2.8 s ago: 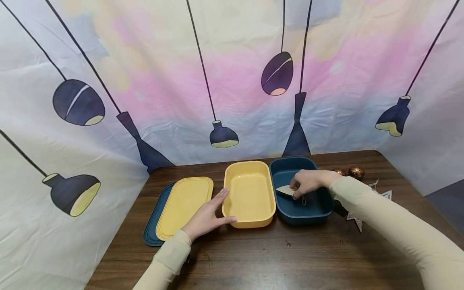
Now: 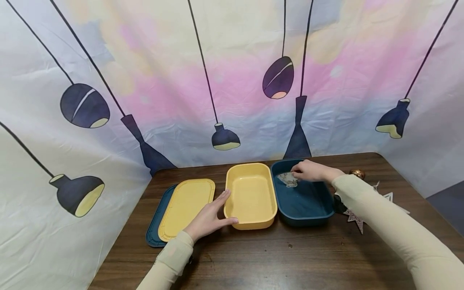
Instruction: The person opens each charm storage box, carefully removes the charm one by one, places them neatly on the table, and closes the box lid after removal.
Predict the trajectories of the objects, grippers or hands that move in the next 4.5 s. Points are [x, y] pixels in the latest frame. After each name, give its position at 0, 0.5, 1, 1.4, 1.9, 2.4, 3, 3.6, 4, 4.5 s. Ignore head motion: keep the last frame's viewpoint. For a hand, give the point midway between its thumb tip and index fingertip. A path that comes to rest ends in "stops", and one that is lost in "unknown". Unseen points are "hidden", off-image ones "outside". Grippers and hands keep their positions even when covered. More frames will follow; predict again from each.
floral heart-shaped charm: [288, 179] [288, 178] [287, 179] [287, 178] [287, 179] [286, 171] [284, 155] [284, 137] [285, 133] [297, 125]
right hand: [287, 178] [287, 178] [286, 178] [286, 178] [286, 178] [285, 170] [284, 153] [283, 135] [284, 130] [295, 120]

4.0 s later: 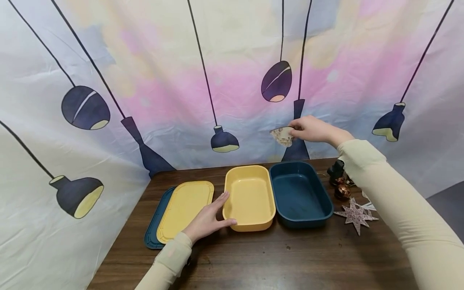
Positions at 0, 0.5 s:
floral heart-shaped charm: [283, 135] [295, 127]
right hand: [282, 132] [293, 123]

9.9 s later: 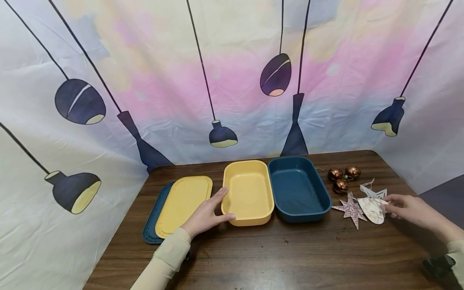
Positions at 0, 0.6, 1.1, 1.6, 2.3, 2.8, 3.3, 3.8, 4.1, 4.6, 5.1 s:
right hand: [377, 205] [380, 205] [380, 205] [382, 204] [380, 196] [358, 179] [330, 170] [290, 171] [267, 169] [240, 180] [218, 201]

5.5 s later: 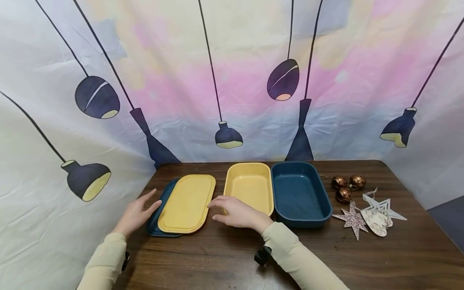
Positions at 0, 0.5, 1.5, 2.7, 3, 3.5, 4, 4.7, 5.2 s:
yellow box lid: [187, 203] [187, 203] [188, 204] [187, 208] [183, 204] [180, 201] [179, 189] [190, 171] [202, 167]
left hand: [151, 196] [157, 198] [164, 205] [162, 208] [158, 204] [153, 198] [147, 189] [152, 173] [166, 174]
right hand: [203, 212] [195, 221] [196, 231] [195, 235] [191, 230] [188, 225] [190, 217] [210, 202] [225, 190]

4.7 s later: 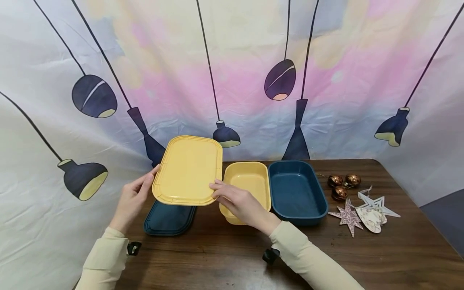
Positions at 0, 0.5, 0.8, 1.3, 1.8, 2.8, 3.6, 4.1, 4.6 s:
yellow box lid: [188, 170] [200, 166] [207, 167] [216, 168] [225, 171] [230, 167] [231, 158] [237, 162] [240, 164]
left hand: [150, 172] [164, 173] [170, 171] [179, 171] [189, 171] [193, 166] [195, 154] [203, 153] [208, 154]
right hand: [208, 200] [223, 188] [231, 181] [241, 171] [251, 165] [254, 181] [258, 181] stops

